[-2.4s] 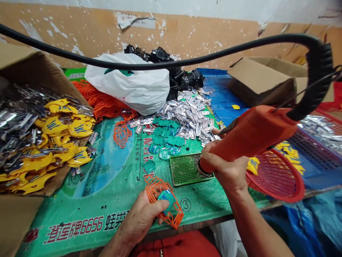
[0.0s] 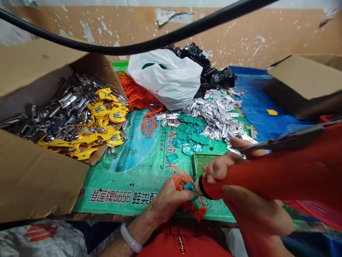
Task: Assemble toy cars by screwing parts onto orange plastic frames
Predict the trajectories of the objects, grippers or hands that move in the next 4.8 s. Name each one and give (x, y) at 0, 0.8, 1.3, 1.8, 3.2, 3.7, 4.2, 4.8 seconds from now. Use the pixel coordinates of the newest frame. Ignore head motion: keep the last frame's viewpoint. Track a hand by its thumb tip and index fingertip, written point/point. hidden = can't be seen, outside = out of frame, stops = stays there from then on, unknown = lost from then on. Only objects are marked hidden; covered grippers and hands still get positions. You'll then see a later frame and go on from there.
orange electric screwdriver: (283, 171) (340, 167) (314, 144) (304, 146) (304, 167) (306, 167) (307, 167) (312, 164)
orange plastic car frame with teal window: (190, 194) (187, 189) (188, 186) (189, 186) (186, 187) stops
left hand: (198, 195)/(198, 193) (194, 191)/(192, 190) (196, 186)/(192, 185) (195, 183)/(193, 180) (189, 182)/(189, 176) (187, 182)/(188, 175) (190, 181)/(189, 175) (192, 182)/(191, 177)
right hand: (226, 184)/(238, 144) (255, 182)/(269, 130) (239, 154)/(249, 150) (237, 155)/(247, 151) (248, 178)/(259, 134) (244, 178)/(257, 134) (231, 176)/(250, 136) (234, 178)/(246, 135)

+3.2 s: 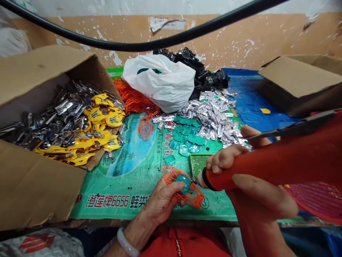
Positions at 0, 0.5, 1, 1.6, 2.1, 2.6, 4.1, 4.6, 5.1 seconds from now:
orange electric screwdriver: (286, 161) (287, 160) (290, 160) (295, 157) (299, 163) (329, 173) (289, 140) (320, 142) (278, 177)
right hand: (237, 174)/(246, 132) (233, 174)/(244, 131) (222, 173)/(239, 134) (224, 175)/(235, 133) (220, 176)/(234, 140) (228, 193)/(232, 150) (228, 152)/(235, 149) (248, 152)/(264, 136) (234, 191)/(242, 140)

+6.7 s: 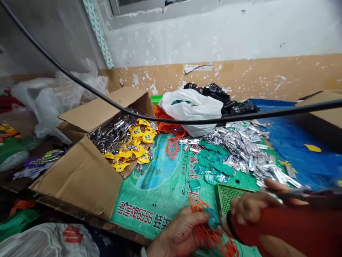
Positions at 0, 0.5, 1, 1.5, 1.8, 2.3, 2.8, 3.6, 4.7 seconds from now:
orange electric screwdriver: (294, 225) (341, 179) (314, 111) stops
orange plastic car frame with teal window: (211, 227) (192, 214) (182, 209) (169, 203) (167, 202) (185, 216) (194, 196) (206, 206) (210, 206)
small silver chrome car part: hidden hidden hidden (188, 146) (193, 145) (189, 206) (199, 205) hidden hidden
left hand: (210, 214)/(214, 215) (196, 209)/(197, 204) (188, 205)/(186, 194) (171, 195)/(173, 191) (166, 189)/(171, 188) (188, 201)/(197, 196) (200, 221)/(202, 205) (196, 229)/(219, 227) (209, 229)/(216, 226)
right hand: (274, 217)/(263, 195) (278, 181)/(299, 173) (192, 151)/(193, 146) (188, 149)/(190, 144) (188, 151)/(189, 148) (190, 202)/(187, 197) (202, 207)/(202, 202) (221, 233)/(212, 232) (220, 232)/(215, 233)

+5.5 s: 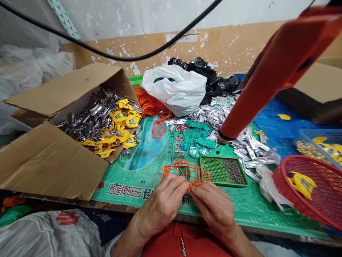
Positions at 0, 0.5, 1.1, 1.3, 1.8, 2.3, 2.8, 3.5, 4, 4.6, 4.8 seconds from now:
small silver chrome car part: hidden hidden hidden hidden (189, 186) (185, 185) (184, 185) (180, 191) (179, 191) (183, 193) (185, 192)
left hand: (182, 192)/(193, 186) (184, 191)/(193, 185) (185, 192)/(191, 188) (185, 190)/(192, 183) (174, 183)/(182, 183) (174, 183)/(181, 188) (172, 184)/(181, 189) (172, 190)/(179, 183) (175, 191)/(181, 184) (177, 193)/(185, 195) (178, 193)/(185, 193)
right hand: (193, 193)/(189, 194) (192, 191)/(189, 194) (191, 189)/(186, 184) (192, 187)/(186, 185) (198, 191)/(192, 187) (194, 190)/(190, 187) (191, 189)/(188, 186) (190, 193)/(185, 193) (191, 194)/(187, 191) (189, 194)/(187, 197) (192, 194)/(189, 195)

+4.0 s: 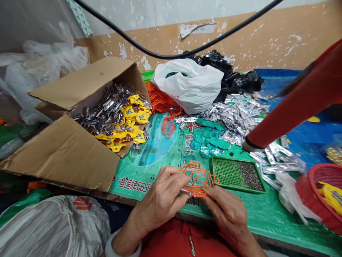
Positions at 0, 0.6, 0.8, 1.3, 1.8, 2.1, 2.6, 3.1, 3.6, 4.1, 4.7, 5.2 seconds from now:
orange plastic car frame with teal window: (197, 178) (197, 179) (199, 179) (199, 181) (197, 184) (200, 185) (201, 185) (200, 184) (197, 183) (192, 180) (198, 180) (199, 186)
small silver chrome car part: (191, 192) (196, 194) (197, 194) (198, 196) (197, 201) (197, 203) hidden hidden hidden (193, 196) (199, 193) (199, 195)
left hand: (187, 191)/(194, 185) (190, 194)/(198, 197) (190, 194)/(199, 195) (194, 198)/(203, 198) (193, 204)/(200, 208) (197, 203)/(202, 204) (198, 203)/(202, 207) (195, 204)/(201, 207) (192, 201)/(198, 206) (195, 200)/(193, 200) (190, 192)/(195, 195) (199, 197)/(208, 202)
right hand: (204, 196)/(199, 192) (202, 196)/(199, 198) (205, 196)/(201, 197) (207, 198)/(201, 197) (202, 202)/(197, 196) (203, 202)/(198, 202) (202, 202)/(196, 202) (203, 204)/(198, 202) (202, 203)/(196, 202) (195, 198)/(195, 202) (206, 195)/(204, 183) (199, 198)/(197, 183)

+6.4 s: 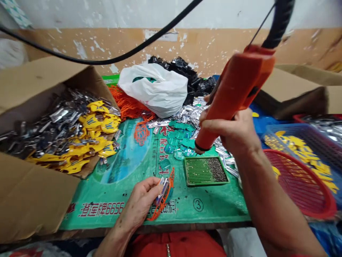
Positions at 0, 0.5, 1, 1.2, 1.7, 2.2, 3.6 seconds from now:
orange electric screwdriver: (232, 96) (238, 124) (242, 128) (241, 129) (241, 131) (262, 132) (234, 148)
orange plastic car frame with teal window: (165, 195) (171, 200) (173, 202) (172, 201) (172, 202) (176, 201) (175, 203)
small silver chrome car part: (163, 187) (175, 190) (176, 192) (176, 192) (177, 193) (178, 193) (179, 191)
left hand: (168, 183)/(168, 190) (181, 188)/(179, 193) (182, 189)/(179, 196) (182, 189)/(179, 197) (183, 189)/(179, 194) (182, 189)/(180, 192) (181, 193)/(180, 192)
right hand: (202, 120)/(204, 112) (205, 136)/(211, 140) (210, 139)/(216, 142) (210, 140)/(215, 143) (209, 142)/(215, 140) (219, 143)/(229, 130) (185, 168)/(190, 173)

